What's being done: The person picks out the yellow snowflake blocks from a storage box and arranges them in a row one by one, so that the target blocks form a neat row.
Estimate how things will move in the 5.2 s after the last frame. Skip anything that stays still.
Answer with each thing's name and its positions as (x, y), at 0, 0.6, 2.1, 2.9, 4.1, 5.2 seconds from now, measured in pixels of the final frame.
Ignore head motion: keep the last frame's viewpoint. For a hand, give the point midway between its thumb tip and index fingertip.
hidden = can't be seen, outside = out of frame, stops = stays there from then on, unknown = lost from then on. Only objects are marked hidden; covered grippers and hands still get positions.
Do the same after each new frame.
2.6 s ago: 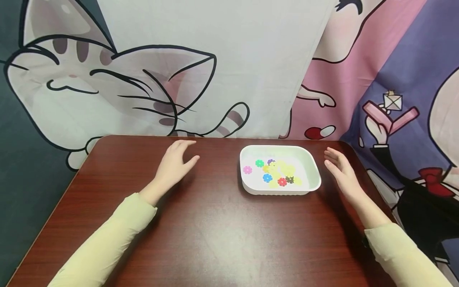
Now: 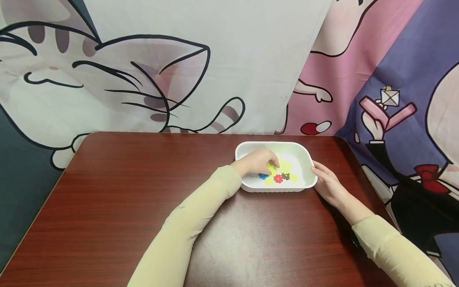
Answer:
yellow snowflake block: (272, 168) (272, 170) (279, 162) (243, 145) (218, 166) (217, 167)
left hand: (275, 171) (274, 174) (280, 158) (242, 141) (216, 161) (219, 154)

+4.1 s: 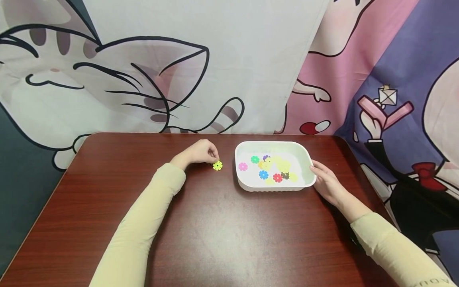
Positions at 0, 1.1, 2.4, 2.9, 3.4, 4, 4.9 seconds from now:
left hand: (216, 161) (218, 154) (267, 162) (270, 172) (272, 179) stops

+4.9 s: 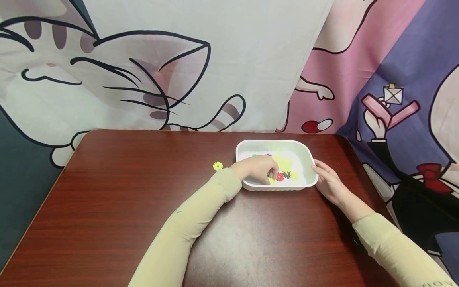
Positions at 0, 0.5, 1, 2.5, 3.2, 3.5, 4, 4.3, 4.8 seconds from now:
yellow snowflake block: (273, 180) (272, 180) (272, 180) (272, 176) (267, 153) (256, 148) (230, 150) (216, 155) (208, 166)
left hand: (271, 182) (272, 182) (272, 182) (273, 175) (266, 151) (254, 146) (229, 148) (215, 152) (207, 162)

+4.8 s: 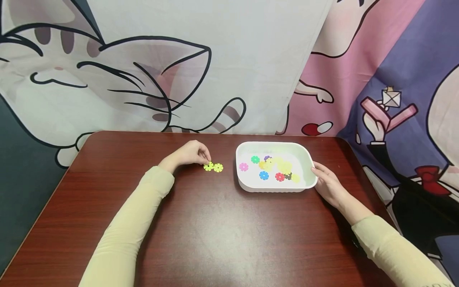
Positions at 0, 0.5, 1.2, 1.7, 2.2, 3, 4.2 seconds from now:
left hand: (208, 163) (207, 164) (209, 161) (225, 146) (250, 146) (270, 160) (270, 167)

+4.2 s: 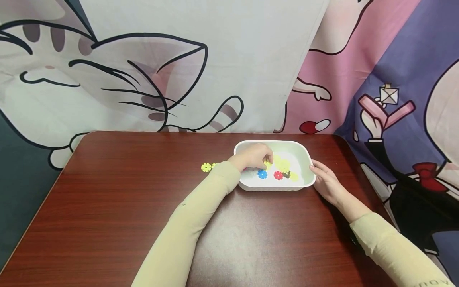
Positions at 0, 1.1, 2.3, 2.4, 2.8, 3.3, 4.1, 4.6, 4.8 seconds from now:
yellow snowflake block: (268, 164) (268, 162) (229, 141) (224, 142) (206, 145) (193, 155) (194, 166) stops
left hand: (268, 166) (270, 159) (229, 137) (223, 139) (204, 142) (190, 152) (192, 163) stops

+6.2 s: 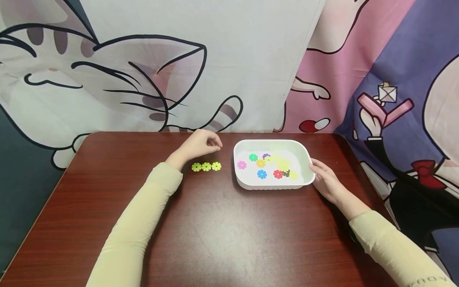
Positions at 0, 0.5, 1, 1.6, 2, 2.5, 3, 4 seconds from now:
left hand: (219, 148) (244, 144) (262, 148) (270, 156) (271, 157) (270, 157) (270, 161) (274, 157)

